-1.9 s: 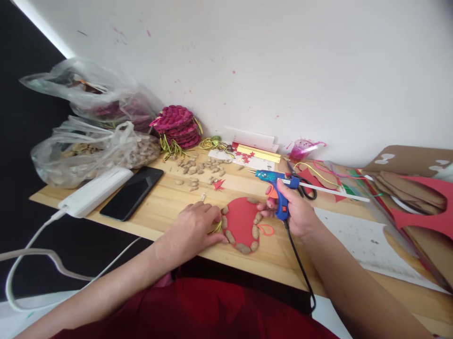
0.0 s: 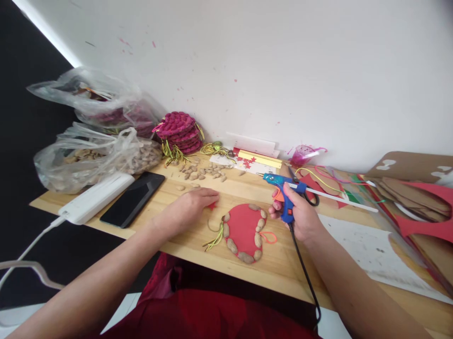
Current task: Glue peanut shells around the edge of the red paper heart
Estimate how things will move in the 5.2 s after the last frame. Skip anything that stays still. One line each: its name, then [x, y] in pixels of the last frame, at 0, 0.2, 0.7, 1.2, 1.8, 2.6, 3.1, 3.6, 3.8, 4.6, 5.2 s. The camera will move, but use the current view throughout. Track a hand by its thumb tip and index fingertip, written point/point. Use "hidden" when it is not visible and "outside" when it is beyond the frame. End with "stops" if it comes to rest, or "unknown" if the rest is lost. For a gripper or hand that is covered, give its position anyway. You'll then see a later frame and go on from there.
blue hot glue gun: [285, 185] [286, 185] [286, 184] [286, 183] [285, 184] [287, 185] [281, 183] [282, 184] [282, 184] [284, 184] [294, 183]
peanut shell half: hidden hidden hidden hidden hidden hidden hidden hidden hidden [201, 167] [225, 158]
left hand: [204, 201]/[222, 199] [197, 185]/[203, 183] [209, 170]/[212, 173] [211, 170]/[214, 171] [202, 160]/[203, 164] [204, 168]/[203, 170] [195, 167]/[200, 168] [197, 168]/[201, 169] [196, 166]/[201, 167] [197, 167]/[200, 170] [226, 162]/[221, 165]
right hand: [282, 181]/[277, 196] [282, 180]/[278, 196] [283, 180]/[278, 195] [282, 181]/[277, 195] [282, 181]/[278, 195] [283, 180]/[280, 197] [282, 181]/[275, 194] [277, 182]/[276, 198] [278, 182]/[275, 197] [281, 183]/[277, 201] [294, 181]/[282, 197]

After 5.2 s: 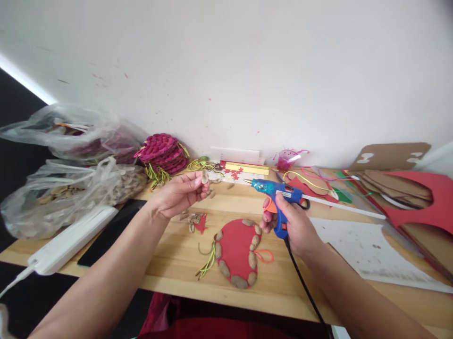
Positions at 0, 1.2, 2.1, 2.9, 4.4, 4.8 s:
blue hot glue gun: [277, 192] [277, 195] [356, 236] [357, 250] [349, 253] [349, 253]
peanut shell half: [205, 177] [223, 203] [227, 199] [227, 184] [238, 196] [240, 198]
left hand: [206, 181]/[203, 184] [223, 199]/[223, 205] [223, 199]/[225, 203] [226, 191]/[228, 184] [240, 197]/[239, 191] [240, 200]/[238, 191]
right hand: [276, 192]/[269, 208] [273, 195]/[264, 207] [370, 255]/[362, 224] [355, 245]/[344, 231] [241, 192]/[239, 193] [242, 193]/[241, 196]

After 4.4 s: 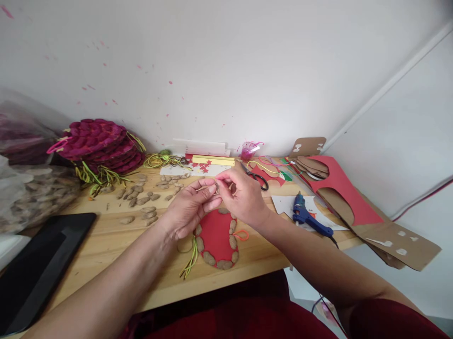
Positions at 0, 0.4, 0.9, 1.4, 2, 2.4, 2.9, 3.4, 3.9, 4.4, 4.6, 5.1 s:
black-handled scissors: [258, 179] [258, 179] [248, 174] [250, 180] [245, 189] [245, 191] [245, 192] stops
peanut shell half: [216, 186] [218, 188] [216, 183] [214, 182] [219, 191] [219, 194] [218, 195] [217, 195] [216, 194] [216, 197] stops
left hand: [218, 188]/[215, 182] [218, 190]/[215, 181] [211, 186]/[213, 176] [209, 186]/[212, 176] [212, 194]/[218, 184] [214, 196]/[220, 187] [214, 199]/[219, 189] [213, 197]/[217, 191] [212, 199]/[218, 188] [211, 199]/[217, 190] stops
right hand: [219, 182]/[217, 183] [220, 183]/[219, 186] [249, 183]/[250, 180] [256, 188]/[260, 187] [241, 201]/[251, 191] [239, 204]/[250, 194] [238, 205]/[255, 198] [238, 205]/[253, 198] [239, 201]/[256, 196] [236, 205]/[254, 198] [236, 206]/[254, 199] [237, 202]/[252, 197]

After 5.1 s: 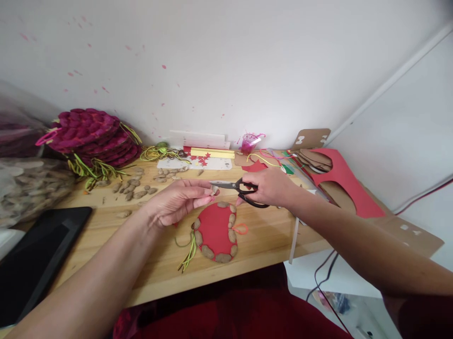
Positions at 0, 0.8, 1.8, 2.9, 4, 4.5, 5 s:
black-handled scissors: [241, 186] [256, 187] [260, 171] [263, 164] stops
peanut shell half: [214, 191] [205, 173] [206, 180] [204, 192] [192, 190] stops
left hand: [209, 194]/[215, 186] [211, 180]/[204, 170] [211, 186]/[209, 175] [213, 196]/[208, 188] [192, 180]/[187, 187] [191, 180]/[188, 186] [191, 188]/[193, 190]
right hand: [237, 196]/[252, 191] [252, 194]/[253, 186] [263, 176]/[263, 173] unknown

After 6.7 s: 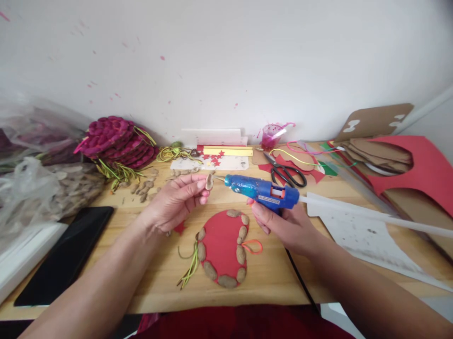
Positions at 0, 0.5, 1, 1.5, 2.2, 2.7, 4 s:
blue hot glue gun: [265, 192] [272, 182] [270, 180] [268, 195] stops
peanut shell half: [210, 182] [213, 186] [218, 190] [211, 183] stops
left hand: [209, 185]/[208, 181] [212, 189]/[210, 183] [215, 192]/[214, 187] [211, 186]/[210, 182] stops
right hand: [250, 203]/[256, 214] [251, 195]/[257, 204] [249, 197]/[256, 203] [253, 205]/[247, 213] [253, 206]/[250, 214] [252, 205]/[254, 216] [252, 204]/[255, 219]

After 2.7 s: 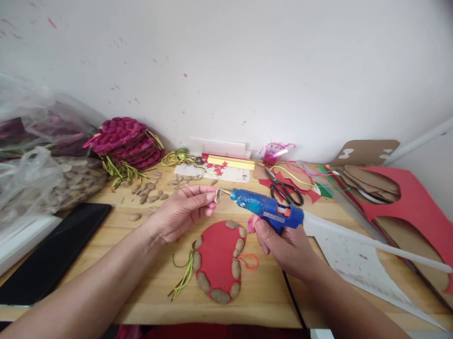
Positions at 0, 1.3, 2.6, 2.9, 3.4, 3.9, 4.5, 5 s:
blue hot glue gun: [270, 209] [269, 207] [264, 215] [264, 215] [266, 215] [266, 215] [267, 204] [257, 206]
peanut shell half: [217, 196] [217, 195] [213, 190] [213, 190] [213, 190] [214, 190] [210, 188] [223, 226]
left hand: [217, 196]/[216, 192] [216, 196]/[216, 192] [212, 193]/[211, 187] [211, 192]/[210, 186] [211, 192]/[211, 188] [212, 192]/[211, 187] [210, 192]/[207, 188] [217, 226]/[222, 227]
right hand: [254, 218]/[254, 229] [254, 217]/[254, 232] [248, 228]/[259, 249] [249, 227]/[259, 248] [249, 227]/[258, 248] [249, 227]/[255, 247] [252, 211]/[254, 225] [240, 212]/[244, 223]

